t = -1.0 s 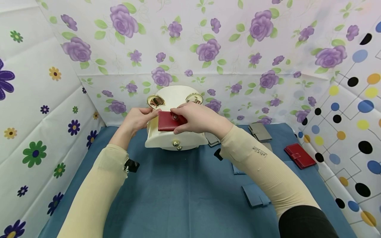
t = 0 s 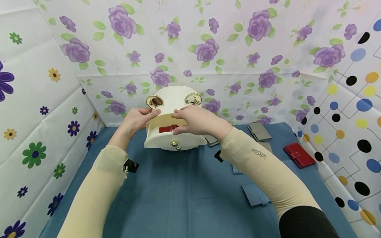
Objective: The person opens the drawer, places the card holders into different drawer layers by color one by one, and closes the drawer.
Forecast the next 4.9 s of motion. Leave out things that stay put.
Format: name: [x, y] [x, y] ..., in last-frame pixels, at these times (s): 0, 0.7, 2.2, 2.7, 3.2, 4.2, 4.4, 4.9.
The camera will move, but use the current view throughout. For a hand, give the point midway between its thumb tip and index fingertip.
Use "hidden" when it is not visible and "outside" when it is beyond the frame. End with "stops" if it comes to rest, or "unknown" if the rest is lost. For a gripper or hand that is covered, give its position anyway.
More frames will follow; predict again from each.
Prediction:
right hand: [170, 125] [170, 125] [211, 118] [234, 124] [252, 129] [265, 133] [268, 134] [276, 137]

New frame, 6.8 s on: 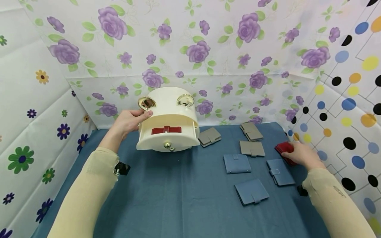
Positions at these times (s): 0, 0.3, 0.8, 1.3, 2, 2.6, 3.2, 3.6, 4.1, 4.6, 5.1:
red card holder: [286, 151] [286, 151] [285, 149] [284, 150] [284, 150] [284, 149] [285, 148] [284, 148] [282, 146] [278, 142] [272, 139]
right hand: [281, 147] [282, 148] [281, 151] [281, 154] [281, 153] [281, 152] [280, 151] [279, 150] [277, 147] [273, 142] [269, 140]

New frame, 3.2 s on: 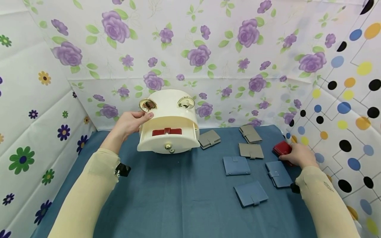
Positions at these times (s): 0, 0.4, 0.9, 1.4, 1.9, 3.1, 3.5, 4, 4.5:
red card holder: [283, 150] [282, 150] [281, 148] [276, 144] [271, 141] [261, 136] [254, 133] [242, 130] [234, 127]
right hand: [279, 153] [277, 152] [275, 149] [272, 144] [267, 142] [257, 136] [249, 133] [239, 131] [231, 128]

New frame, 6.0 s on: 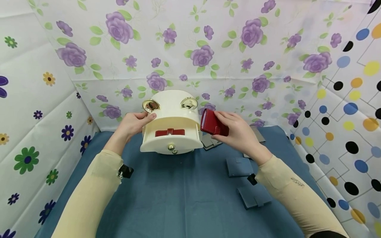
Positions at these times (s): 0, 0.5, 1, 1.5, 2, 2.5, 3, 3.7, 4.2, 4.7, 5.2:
red card holder: [214, 123] [202, 121] [193, 119] [185, 117] [173, 119] [168, 122] [168, 124] [167, 125] [170, 129] stops
right hand: [210, 125] [199, 122] [191, 120] [183, 120] [171, 122] [166, 125] [166, 132] [166, 133] [166, 130] stops

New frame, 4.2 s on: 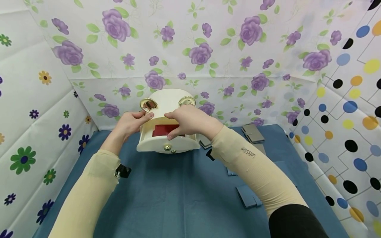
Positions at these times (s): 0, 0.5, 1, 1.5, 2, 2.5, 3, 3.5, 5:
right hand: [164, 129] [164, 127] [165, 127] [167, 128] [174, 126] [176, 127] [163, 147] [160, 151] [159, 148]

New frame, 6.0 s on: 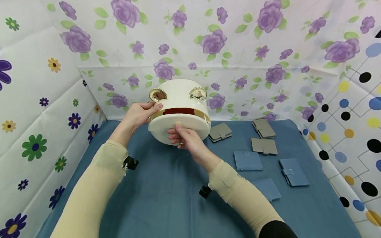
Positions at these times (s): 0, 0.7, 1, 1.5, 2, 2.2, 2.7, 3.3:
right hand: [171, 129] [172, 121] [172, 122] [173, 126] [177, 133] stops

